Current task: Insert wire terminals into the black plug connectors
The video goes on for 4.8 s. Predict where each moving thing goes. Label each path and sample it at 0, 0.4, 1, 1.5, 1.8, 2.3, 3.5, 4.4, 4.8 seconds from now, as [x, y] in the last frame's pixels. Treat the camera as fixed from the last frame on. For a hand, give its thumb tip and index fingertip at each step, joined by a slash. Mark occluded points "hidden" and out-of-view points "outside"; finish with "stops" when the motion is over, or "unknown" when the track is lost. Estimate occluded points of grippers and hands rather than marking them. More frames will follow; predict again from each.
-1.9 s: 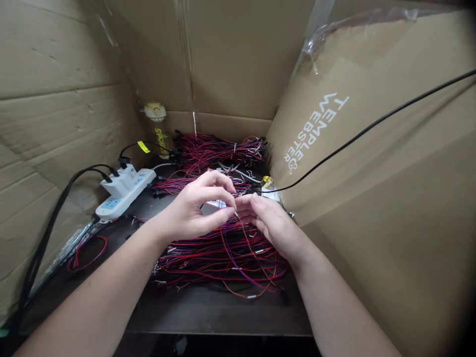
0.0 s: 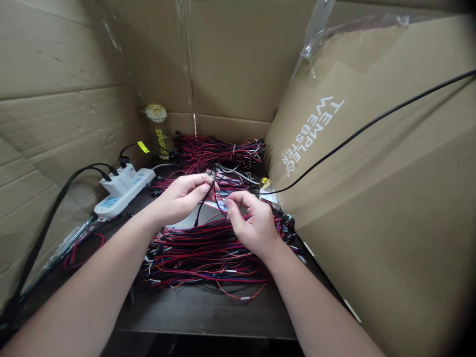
multicolor wire harness with black connectors: [216, 194] [214, 203] [224, 199] [235, 206] [225, 210] stops
left hand: [214, 187]/[216, 197] [211, 199]/[214, 205] [226, 199]/[225, 201] [225, 204]/[228, 208] [209, 204]/[202, 219] [220, 216]/[220, 223] [224, 208]/[223, 221] [221, 206]/[218, 218] [221, 202]/[218, 213]
right hand: [227, 202]/[223, 203] [216, 211]/[211, 214] [225, 198]/[218, 205] [243, 193]/[232, 205] [234, 210]/[235, 233] [238, 206]/[235, 229] [231, 213]/[227, 227] [226, 219]/[226, 235] [228, 215]/[230, 232]

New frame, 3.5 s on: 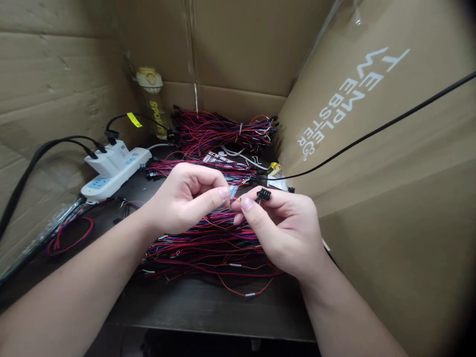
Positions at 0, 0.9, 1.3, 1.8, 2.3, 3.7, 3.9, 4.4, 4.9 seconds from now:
left hand: [231, 193]/[229, 210] [227, 190]/[223, 205] [227, 185]/[223, 199] [231, 200]/[230, 210] [222, 185]/[219, 197] [225, 184]/[219, 200] [222, 188]/[218, 200] [204, 193]/[213, 197] [230, 204]/[228, 196]
right hand: [241, 200]/[234, 217] [232, 207]/[232, 226] [236, 202]/[236, 223] [230, 206]/[236, 225] [234, 204]/[228, 214] [234, 200]/[229, 212] [237, 201]/[230, 212] [240, 205]/[232, 217] [239, 209]/[235, 225]

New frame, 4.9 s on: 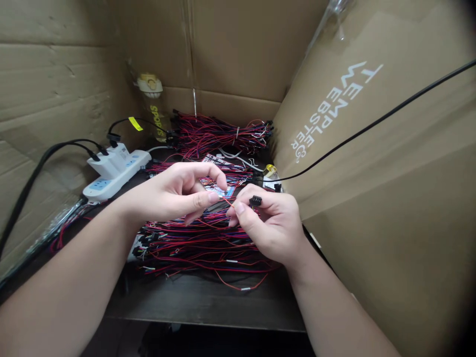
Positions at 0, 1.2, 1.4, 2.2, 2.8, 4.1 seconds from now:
left hand: [226, 203]/[224, 196] [233, 211]/[219, 216] [233, 210]/[226, 212] [224, 201]/[226, 206] [225, 202]/[212, 214] [225, 201]/[208, 210]

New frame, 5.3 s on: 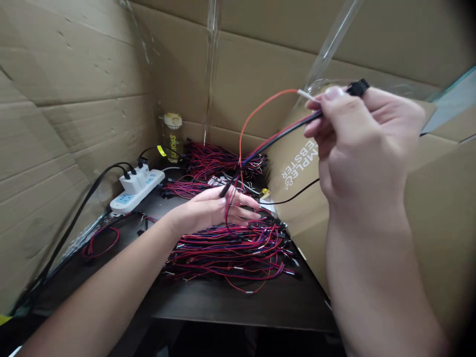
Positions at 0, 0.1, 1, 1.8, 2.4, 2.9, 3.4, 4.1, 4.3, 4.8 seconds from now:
multicolor wire harness with black connectors: [257, 151] [250, 140] [215, 192] hidden hidden hidden hidden hidden hidden hidden
multicolor wire harness with black connectors: hidden hidden hidden [212, 208] [219, 208] [217, 220] [210, 188] [201, 191] [218, 193] [242, 217]
left hand: [234, 202]/[246, 207] [221, 205]/[231, 206] [184, 186]/[183, 188] [204, 191]/[203, 195] [195, 186]/[197, 188] [182, 207]/[173, 208] [166, 145]/[168, 152] [167, 132]/[170, 152] [191, 147]/[194, 163] [223, 187]/[233, 190]
right hand: [322, 90]/[307, 109] [319, 79]/[308, 96] [246, 188]/[250, 189] [225, 223]/[225, 226] [256, 192]/[258, 195] [273, 185]/[273, 190] [257, 197]/[256, 202] [224, 218]/[218, 216] [233, 208]/[221, 209] [256, 193]/[232, 210]

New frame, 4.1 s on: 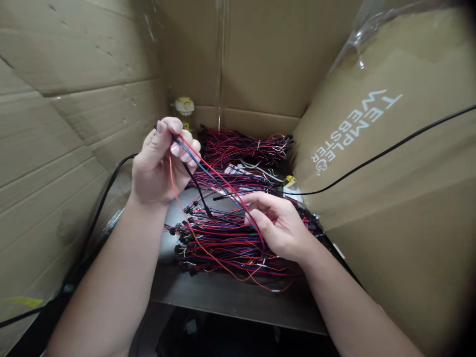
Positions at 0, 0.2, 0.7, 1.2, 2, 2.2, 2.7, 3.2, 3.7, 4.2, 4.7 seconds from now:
multicolor wire harness with black connectors: [216, 178] [237, 181] [267, 210] [264, 202] [241, 184] [240, 188] [267, 216] [273, 213] [273, 216] [257, 178] [261, 190]
left hand: [172, 110]/[177, 133] [201, 124]/[206, 145] [242, 173]/[255, 176] [244, 174]/[249, 173] [185, 143]/[179, 145] [179, 152]/[162, 133] [274, 219]/[275, 203] [270, 210]/[267, 212] [274, 215]/[277, 213] [242, 169]/[239, 172] [261, 191]/[262, 192]
right hand: [244, 210]/[237, 207] [255, 199]/[240, 199] [287, 179]/[254, 201] [260, 202]/[260, 216] [276, 186]/[254, 192] [276, 188]/[253, 197] [275, 179]/[247, 205] [274, 216]/[274, 227] [273, 229]/[263, 205] [295, 191]/[284, 191] [260, 196]/[254, 198]

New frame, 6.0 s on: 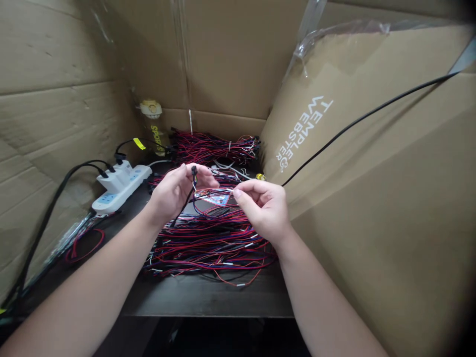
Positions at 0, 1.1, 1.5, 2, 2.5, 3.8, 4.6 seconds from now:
multicolor wire harness with black connectors: [208, 193] [213, 191] [214, 189] [215, 195] [208, 202] [218, 203] [215, 201]
left hand: [190, 162]/[210, 173] [201, 183]/[203, 184] [202, 179]/[200, 186] [208, 195]/[190, 202] [202, 204]/[186, 210] [218, 206]/[216, 205] [215, 200]/[208, 207]
right hand: [232, 192]/[232, 197] [232, 192]/[236, 197] [230, 198]/[233, 201] [228, 200]/[231, 203] [224, 207]/[228, 210] [217, 216]/[229, 210] [211, 216]/[223, 213]

